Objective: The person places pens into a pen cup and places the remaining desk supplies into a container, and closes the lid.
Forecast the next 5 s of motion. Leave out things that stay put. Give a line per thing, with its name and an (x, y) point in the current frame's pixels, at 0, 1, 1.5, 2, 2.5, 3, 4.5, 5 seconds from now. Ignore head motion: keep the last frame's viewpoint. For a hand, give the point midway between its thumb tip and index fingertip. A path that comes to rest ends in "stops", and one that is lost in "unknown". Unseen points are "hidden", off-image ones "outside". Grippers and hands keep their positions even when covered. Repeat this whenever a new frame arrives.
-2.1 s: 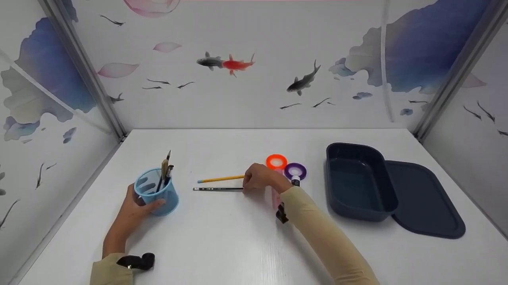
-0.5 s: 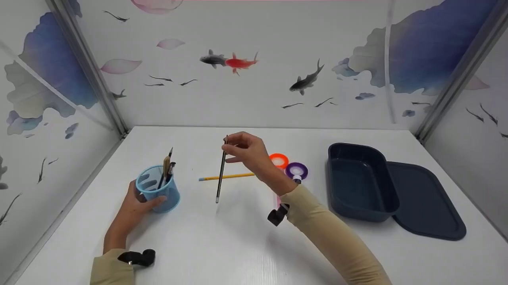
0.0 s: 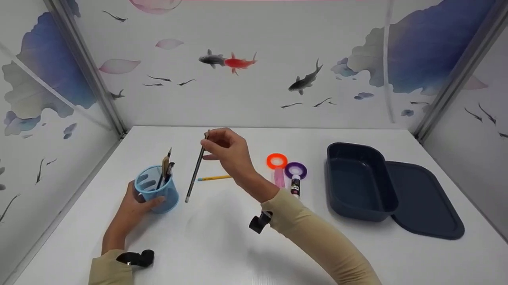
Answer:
black pencil: (197, 167) (173, 161) (170, 169) (167, 178) (170, 176) stops
right hand: (208, 142) (185, 139) (181, 150) (180, 163) (187, 166) (201, 165) (244, 165) (252, 171)

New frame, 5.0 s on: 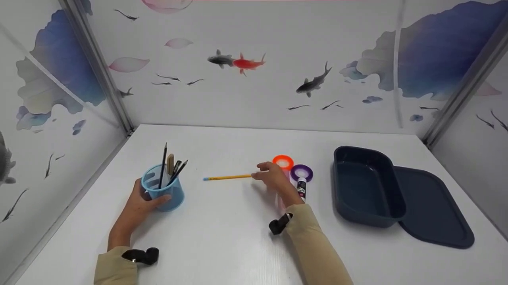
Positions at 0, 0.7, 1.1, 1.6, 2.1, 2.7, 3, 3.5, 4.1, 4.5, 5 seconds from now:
yellow pencil: (231, 177) (234, 177) (232, 177) (232, 175) (236, 166) (237, 161) (235, 154) (217, 167) (198, 167) (182, 164) (181, 166)
right hand: (258, 172) (260, 176) (260, 178) (258, 179) (258, 167) (261, 144) (263, 137) (246, 138) (226, 143) (212, 140) (210, 143)

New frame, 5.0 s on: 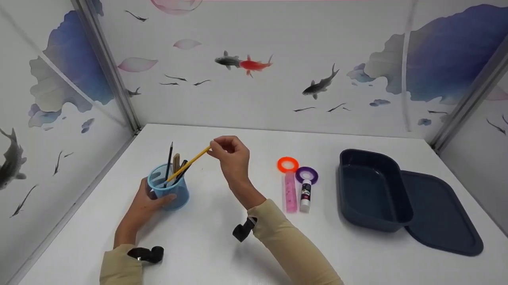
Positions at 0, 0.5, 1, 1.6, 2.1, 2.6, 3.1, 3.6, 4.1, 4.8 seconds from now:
yellow pencil: (187, 165) (184, 172) stops
right hand: (216, 144) (207, 151) (201, 158) (231, 157) (276, 150) (323, 151) (360, 153) (385, 154) (404, 169) (405, 182)

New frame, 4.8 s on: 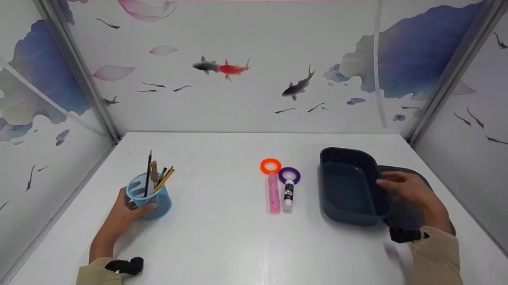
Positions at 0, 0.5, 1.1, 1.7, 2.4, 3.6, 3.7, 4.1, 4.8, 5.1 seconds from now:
left hand: (150, 195) (150, 193) (130, 180) (138, 159) (192, 168) (262, 148) (262, 148) (261, 153) (269, 169) (274, 173)

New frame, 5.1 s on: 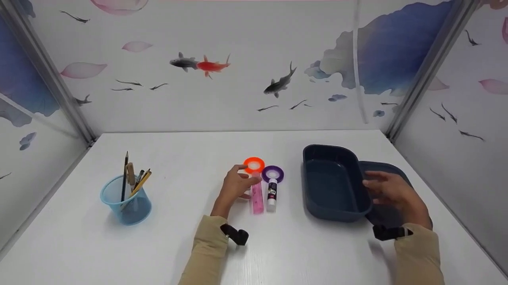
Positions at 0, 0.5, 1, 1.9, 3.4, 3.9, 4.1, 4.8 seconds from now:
pink glue tube: (257, 193) (257, 193) (255, 194) (247, 192) (274, 186) (291, 184) (301, 182) (329, 186)
left hand: (257, 172) (263, 178) (262, 181) (251, 178) (279, 172) (296, 170) (306, 169) (330, 173)

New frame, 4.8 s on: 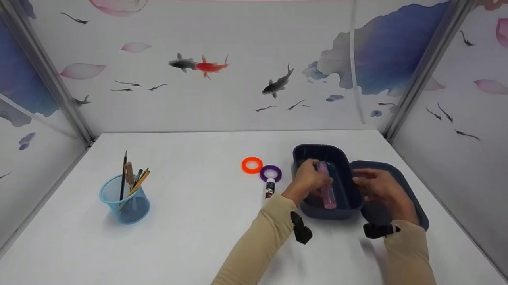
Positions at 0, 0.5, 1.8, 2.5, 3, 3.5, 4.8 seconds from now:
pink glue tube: (326, 185) (322, 189) (342, 192) stops
left hand: (328, 172) (321, 172) (298, 165) (271, 170) (274, 179) (276, 185) (274, 178)

